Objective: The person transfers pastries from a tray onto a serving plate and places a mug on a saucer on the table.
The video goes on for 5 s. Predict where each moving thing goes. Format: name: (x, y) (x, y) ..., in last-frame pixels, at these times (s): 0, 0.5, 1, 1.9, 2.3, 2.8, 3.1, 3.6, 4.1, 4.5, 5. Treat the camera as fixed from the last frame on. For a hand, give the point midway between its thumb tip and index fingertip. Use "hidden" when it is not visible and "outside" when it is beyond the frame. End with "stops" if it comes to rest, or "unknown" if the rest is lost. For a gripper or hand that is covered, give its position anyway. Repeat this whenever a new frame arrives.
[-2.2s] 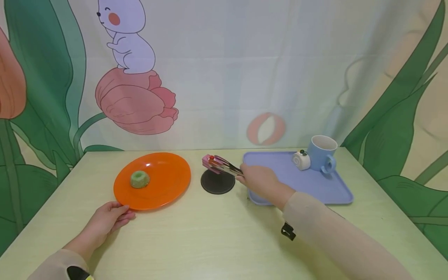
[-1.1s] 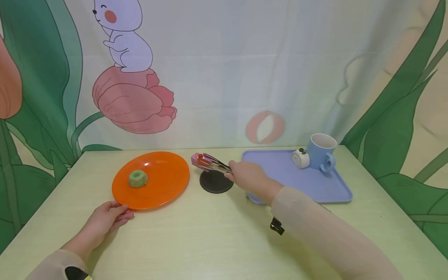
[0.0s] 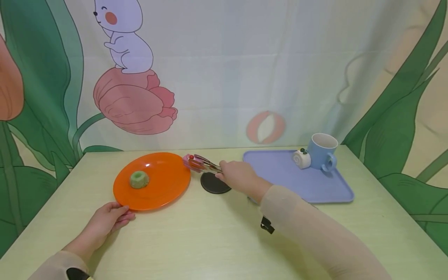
metal serving tongs: (211, 167) (207, 168) (204, 167) (195, 168) (191, 169) (185, 169) (182, 169) (178, 169) (173, 169) (171, 168) (169, 169)
pink cake slice with a cherry: (193, 163) (189, 163) (186, 163) (178, 164) (173, 166) (168, 167) (165, 166) (161, 165) (157, 165) (156, 164) (153, 165)
right hand: (221, 172) (217, 172) (214, 171) (206, 172) (202, 173) (196, 173) (193, 174) (189, 173) (185, 173) (182, 173) (181, 173)

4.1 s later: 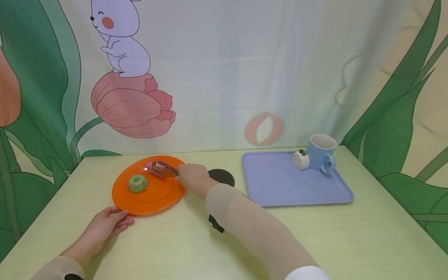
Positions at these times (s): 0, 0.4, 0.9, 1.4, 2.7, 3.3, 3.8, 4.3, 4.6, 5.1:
metal serving tongs: (172, 172) (170, 171) (167, 172) (168, 174) (176, 178) (179, 180) (187, 181) (198, 182) (201, 182) (209, 179)
right hand: (184, 176) (181, 176) (180, 176) (181, 178) (189, 183) (192, 185) (201, 187) (209, 187) (212, 187) (220, 186)

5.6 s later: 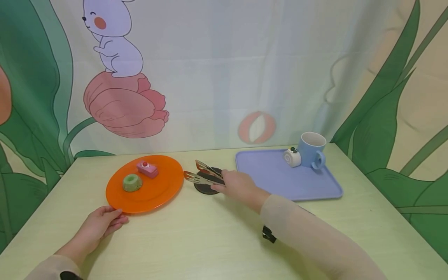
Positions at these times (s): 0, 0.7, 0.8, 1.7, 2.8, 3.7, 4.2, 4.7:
metal serving tongs: (211, 177) (217, 175) (219, 174) (229, 173) (243, 170) (253, 171) (260, 171) (265, 169)
right hand: (219, 182) (225, 182) (227, 182) (236, 181) (248, 178) (258, 179) (263, 179) (268, 178)

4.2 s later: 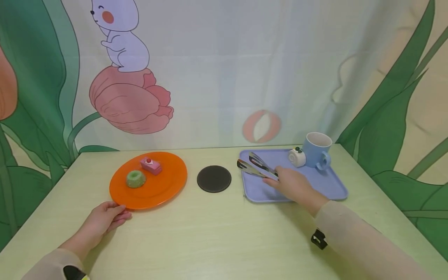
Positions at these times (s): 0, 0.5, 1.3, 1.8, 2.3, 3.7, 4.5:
metal serving tongs: (264, 170) (269, 168) (278, 168) (283, 167) (288, 167) (308, 162) (309, 164)
right hand: (267, 178) (272, 177) (280, 176) (283, 175) (288, 175) (307, 170) (308, 173)

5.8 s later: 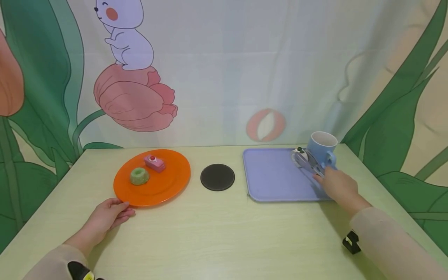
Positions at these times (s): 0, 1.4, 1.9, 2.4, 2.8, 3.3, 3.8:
metal serving tongs: (312, 165) (306, 165) (303, 165) (299, 166) (297, 167) (295, 168) (292, 168)
white roll cake with green topping: (300, 157) (291, 158) (288, 158) (284, 159) (281, 159) (278, 160) (276, 161)
right hand: (312, 177) (307, 174) (304, 176) (302, 176) (299, 176) (297, 177) (296, 179)

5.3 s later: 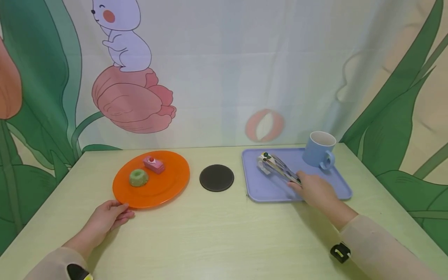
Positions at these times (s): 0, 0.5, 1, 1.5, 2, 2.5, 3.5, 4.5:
metal serving tongs: (283, 170) (282, 171) (279, 171) (275, 171) (273, 171) (270, 170) (264, 171) (252, 172)
white roll cake with green topping: (266, 163) (264, 163) (261, 163) (257, 163) (254, 163) (252, 162) (245, 164) (234, 164)
right hand: (288, 180) (287, 181) (285, 180) (281, 181) (280, 181) (277, 181) (271, 181) (261, 180)

